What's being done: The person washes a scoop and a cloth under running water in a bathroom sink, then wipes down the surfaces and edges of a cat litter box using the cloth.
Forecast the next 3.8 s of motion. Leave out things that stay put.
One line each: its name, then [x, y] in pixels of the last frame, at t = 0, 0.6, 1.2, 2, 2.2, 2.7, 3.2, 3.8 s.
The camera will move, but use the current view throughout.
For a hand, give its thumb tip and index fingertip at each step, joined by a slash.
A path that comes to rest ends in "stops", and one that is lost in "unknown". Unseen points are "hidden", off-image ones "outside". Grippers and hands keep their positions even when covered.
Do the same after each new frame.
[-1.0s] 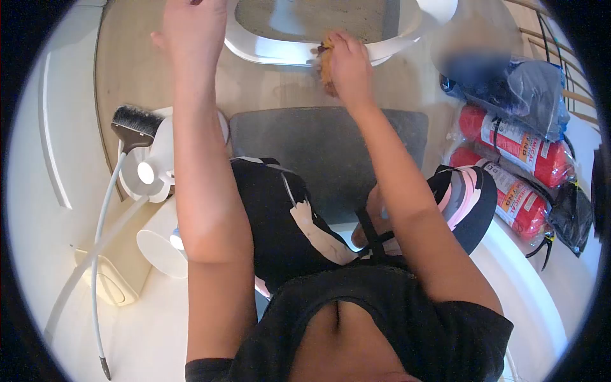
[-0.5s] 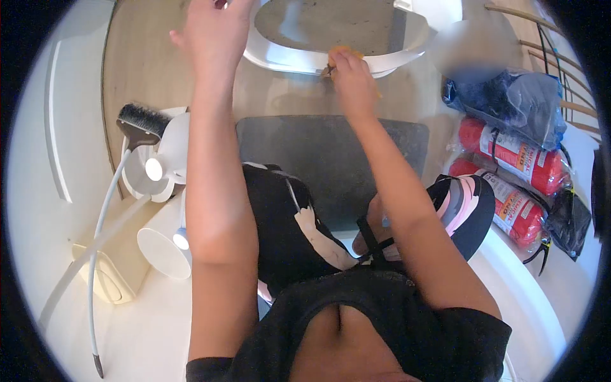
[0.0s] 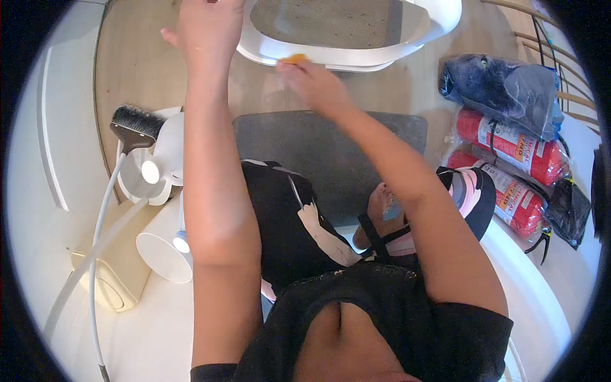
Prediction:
orange patterned cloth: [294, 61] [341, 62] [337, 66] [360, 96] [335, 116] outside outside outside
left hand: outside outside outside outside outside outside [181, 1]/[190, 8] [175, 4]/[180, 8]
right hand: [299, 81]/[288, 66] [339, 87]/[331, 74] [342, 87]/[327, 70] [362, 94]/[359, 81] [358, 112]/[358, 101] outside outside outside

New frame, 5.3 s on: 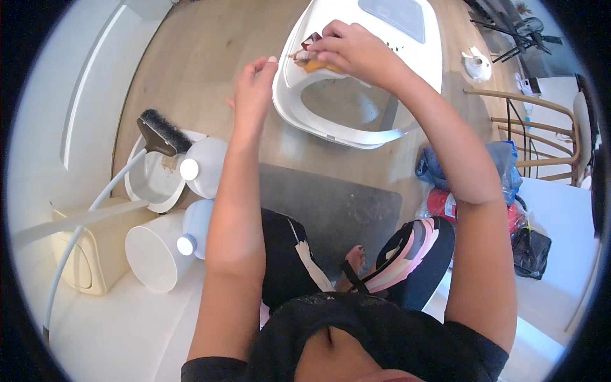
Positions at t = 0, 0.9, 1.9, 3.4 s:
orange patterned cloth: [314, 56] [345, 34] [433, 46] [444, 115]
left hand: [273, 62]/[264, 65] [282, 65]/[275, 69] [286, 67]/[277, 69] [292, 69]/[284, 71]
right hand: [323, 60]/[314, 51] [352, 36]/[344, 30] [438, 43]/[437, 42] [459, 104]/[457, 103]

